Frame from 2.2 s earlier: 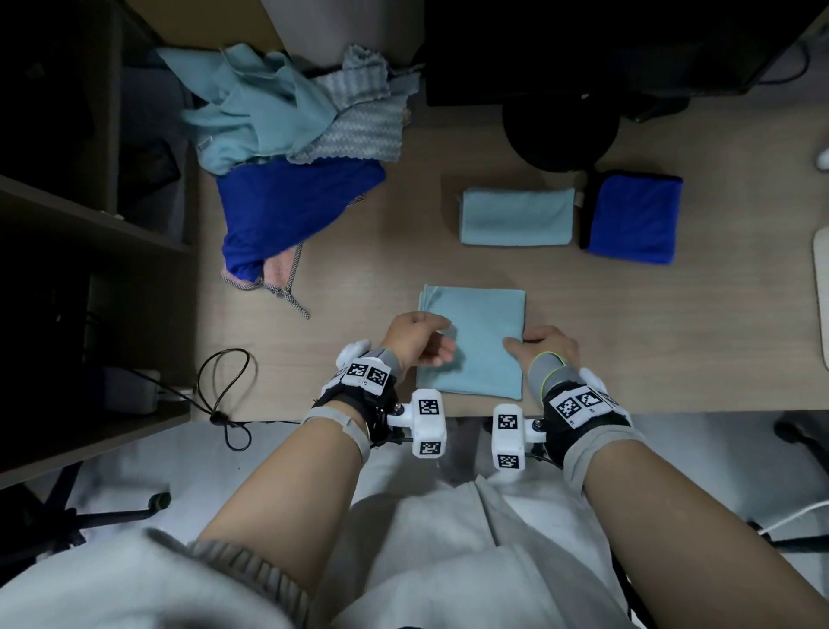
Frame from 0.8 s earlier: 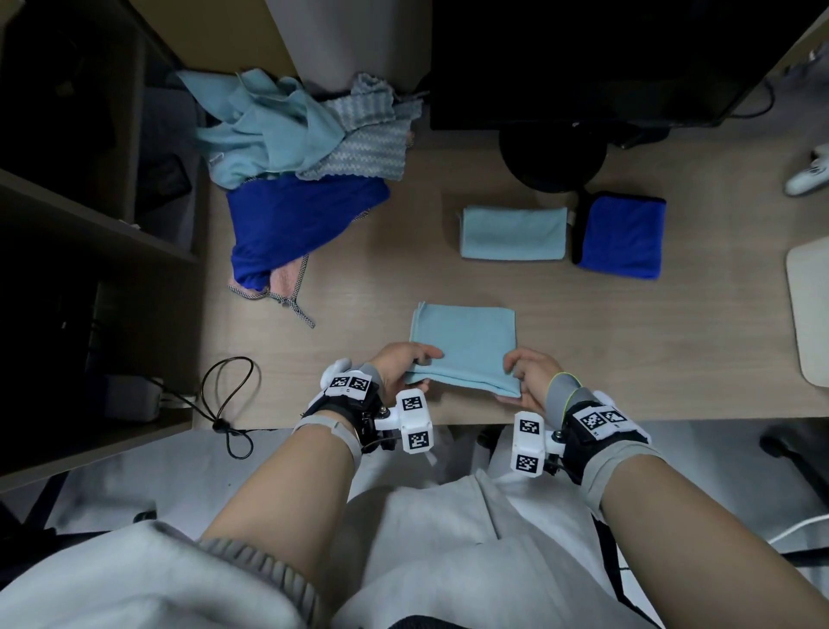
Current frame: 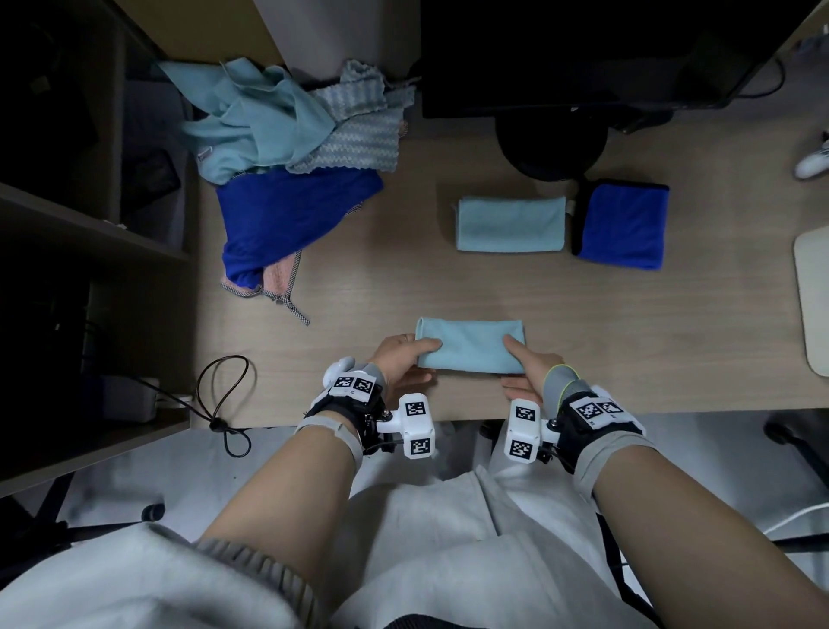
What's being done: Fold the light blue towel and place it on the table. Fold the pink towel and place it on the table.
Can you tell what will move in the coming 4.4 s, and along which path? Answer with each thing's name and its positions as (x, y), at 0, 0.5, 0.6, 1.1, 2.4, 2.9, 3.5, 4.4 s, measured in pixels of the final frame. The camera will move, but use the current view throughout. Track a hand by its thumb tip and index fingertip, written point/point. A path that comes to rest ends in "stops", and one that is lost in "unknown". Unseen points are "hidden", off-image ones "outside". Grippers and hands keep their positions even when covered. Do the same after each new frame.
light blue towel: (470, 345) (485, 322) (495, 304) (524, 217) (511, 211) (517, 206) (507, 213) (507, 213)
pink towel: (278, 276) (278, 276) (278, 276) (278, 276) (278, 276) (278, 276) (278, 276) (333, 259)
dark blue towel: (285, 214) (285, 214) (285, 214) (285, 214) (285, 214) (285, 214) (285, 214) (317, 192)
left hand: (441, 344)/(437, 347) (445, 319)/(441, 315) (453, 306)/(452, 301) (476, 222)/(477, 221) (471, 195)/(471, 205) (460, 192)/(472, 181) (311, 262)/(310, 253) (280, 207)/(272, 200)
right hand: (501, 339)/(510, 360) (526, 322)/(524, 313) (535, 307)/(535, 304) (564, 217)/(567, 231) (552, 205)/(547, 226) (553, 197)/(551, 198) (412, 259)/(412, 266) (345, 237)/(347, 203)

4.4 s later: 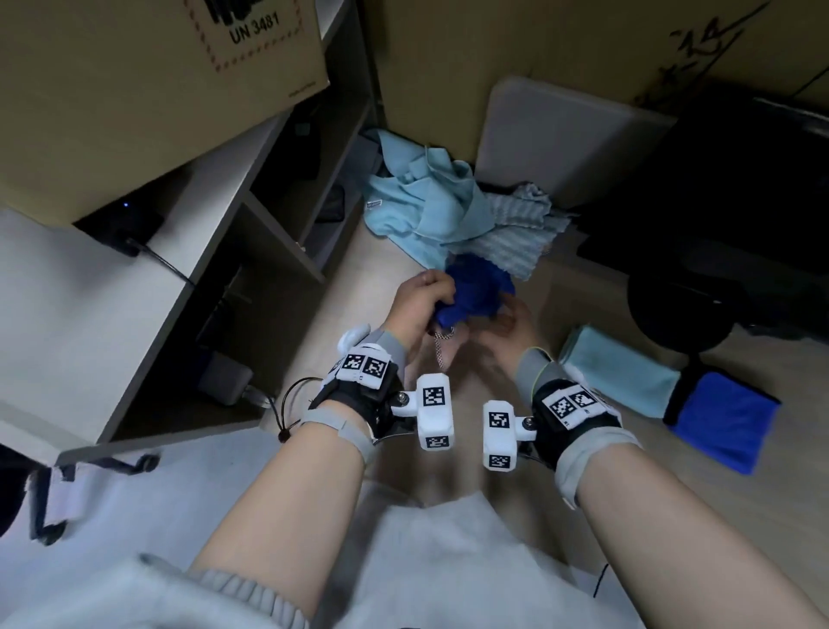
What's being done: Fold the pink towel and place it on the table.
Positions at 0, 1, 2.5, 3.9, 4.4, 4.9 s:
pink towel: (449, 338) (460, 350) (680, 432) (602, 425) (570, 436) (540, 473)
dark blue towel: (471, 287) (464, 302) stops
left hand: (453, 300)/(450, 294) (471, 341)/(465, 312) (748, 451)/(735, 445) (544, 370)/(547, 370) (506, 417)/(510, 427) (498, 429)/(500, 438)
right hand: (479, 334)/(489, 304) (475, 387)/(483, 338) (723, 483)/(748, 472) (719, 444)/(716, 437) (651, 494)/(647, 513) (612, 497)/(609, 498)

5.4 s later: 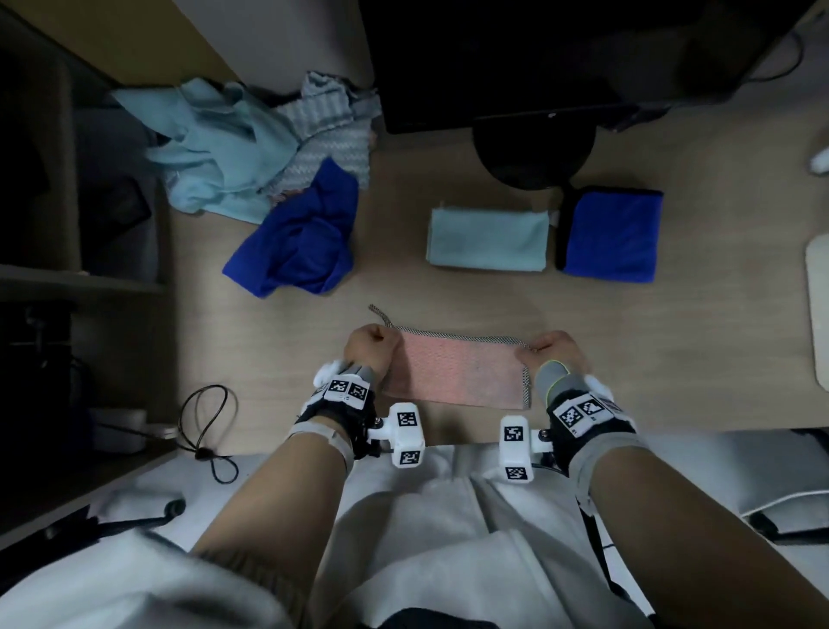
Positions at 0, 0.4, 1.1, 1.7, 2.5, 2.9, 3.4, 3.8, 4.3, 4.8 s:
pink towel: (457, 368) (455, 368) (460, 366) (439, 365) (420, 376) (434, 363) (456, 370) (531, 335) (608, 275) (612, 234)
left hand: (394, 331)/(394, 342) (393, 333)/(383, 350) (407, 375)/(403, 363) (391, 355)/(397, 364) (377, 354)/(391, 358) (397, 372)/(404, 377) (421, 368)/(421, 376) (505, 329)/(502, 327) (618, 274)/(587, 259) (606, 223)/(590, 200)
right hand: (516, 349)/(530, 348) (517, 342)/(522, 345) (502, 363)/(525, 354) (466, 361)/(475, 350) (385, 367)/(393, 358) (445, 354)/(466, 341) (452, 375)/(450, 367) (544, 341)/(543, 341) (650, 244)/(641, 258) (651, 207)/(649, 213)

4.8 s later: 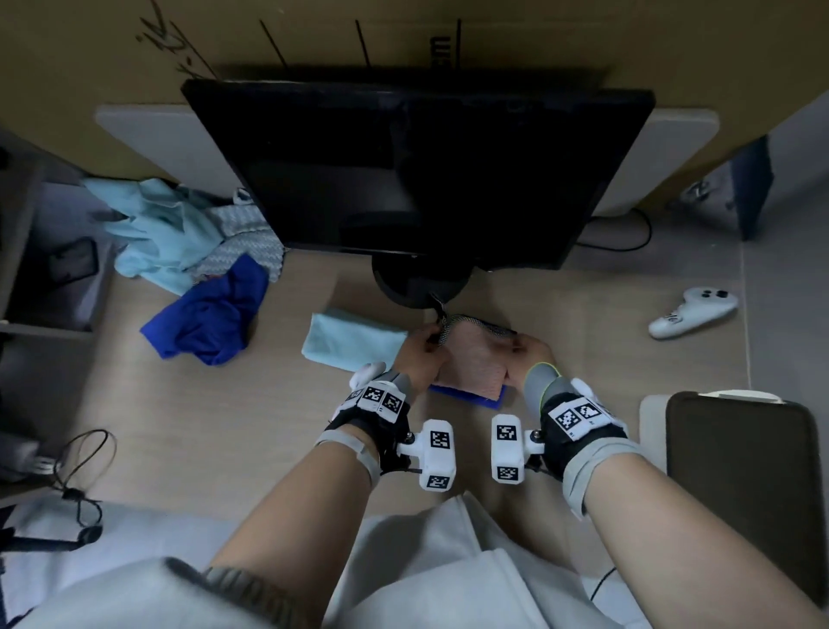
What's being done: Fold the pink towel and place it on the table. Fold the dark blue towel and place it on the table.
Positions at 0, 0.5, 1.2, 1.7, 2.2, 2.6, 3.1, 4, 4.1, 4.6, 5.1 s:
pink towel: (474, 358) (472, 363) (487, 346) (481, 355) stops
dark blue towel: (209, 316) (209, 316) (209, 316) (209, 316) (190, 320) (203, 347) (276, 477) (196, 432) (191, 429) (200, 441) (157, 466)
left hand: (443, 354)/(441, 330) (431, 356)/(440, 332) (387, 366)/(391, 353) (215, 386)/(219, 374) (173, 381)/(170, 361) (210, 393)/(202, 377) (237, 486)/(230, 468) (98, 441)/(66, 433) (89, 436)/(77, 421) (108, 452)/(106, 433) (125, 471)/(112, 457)
right hand: (486, 347)/(491, 350) (489, 350)/(508, 360) (442, 358)/(432, 361) (270, 365)/(260, 343) (208, 365)/(201, 356) (203, 382)/(210, 374) (205, 466)/(207, 467) (217, 396)/(228, 395) (215, 394)/(226, 393) (155, 422)/(160, 417) (111, 451)/(95, 435)

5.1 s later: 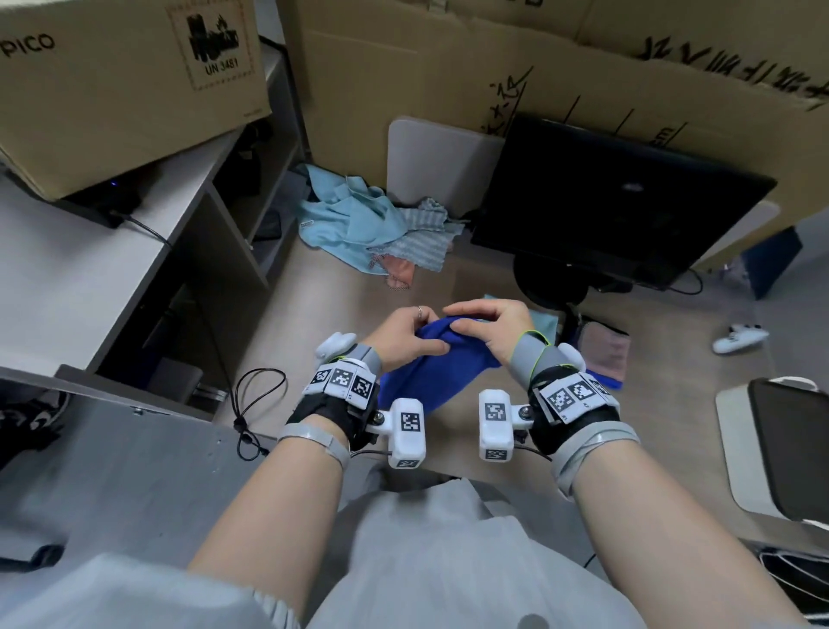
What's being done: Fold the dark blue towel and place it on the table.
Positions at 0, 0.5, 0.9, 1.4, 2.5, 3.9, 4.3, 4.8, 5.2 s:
dark blue towel: (440, 363) (456, 314) (445, 310) (407, 288) (402, 315) (401, 291) (406, 207) (396, 366) (401, 365)
left hand: (447, 350)/(437, 338) (442, 306)/(447, 294) (434, 270)/(433, 263) (368, 295)/(358, 286) (363, 286)/(355, 280) (299, 237)/(312, 241) (294, 169)/(309, 175) (309, 353)/(313, 366) (323, 332)/(330, 339)
right hand: (457, 327)/(449, 312) (488, 294)/(474, 272) (469, 276)/(483, 279) (439, 260)/(447, 267) (485, 270)/(476, 265) (485, 266)/(482, 268) (517, 199)/(508, 198) (473, 376)/(468, 377) (475, 361)/(472, 364)

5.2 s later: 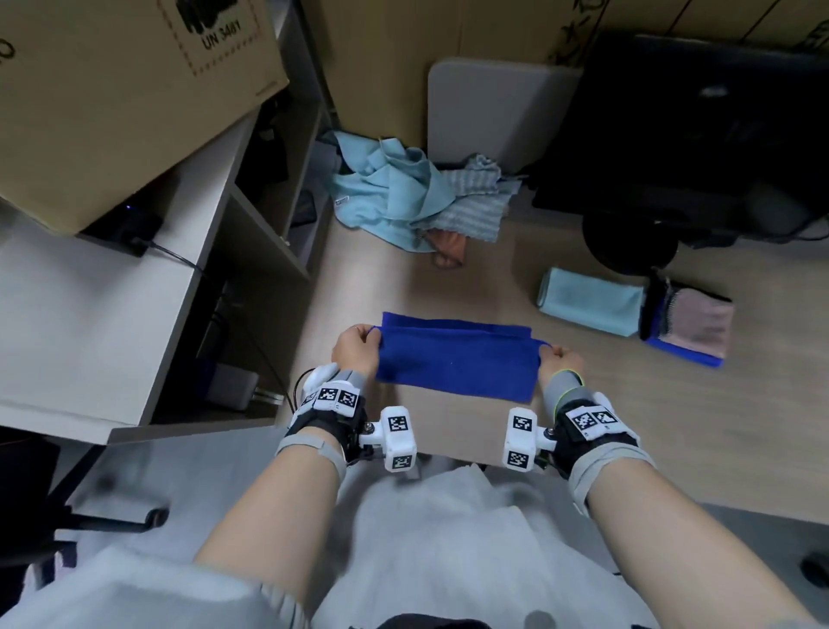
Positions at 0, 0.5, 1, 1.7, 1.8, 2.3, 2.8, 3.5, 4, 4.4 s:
dark blue towel: (459, 357) (457, 353) (455, 350) (461, 360) (462, 366) (464, 379) (482, 380) (496, 381) (461, 372) (450, 373)
left hand: (373, 333)/(380, 339) (381, 315)/(387, 320) (388, 339)/(377, 339) (381, 375)/(381, 376) (381, 386)/(380, 379) (385, 387)/(385, 380) (426, 392)/(408, 377) (443, 381)/(436, 371) (410, 373)/(416, 368) (402, 379)/(407, 372)
right hand: (545, 350)/(540, 352) (536, 337)/(533, 342) (500, 341)/(524, 357) (534, 379)/(535, 394) (532, 390)/(534, 394) (524, 389)/(532, 412) (547, 384)/(549, 394) (547, 379)/(547, 373) (449, 361)/(458, 352) (446, 368)/(459, 352)

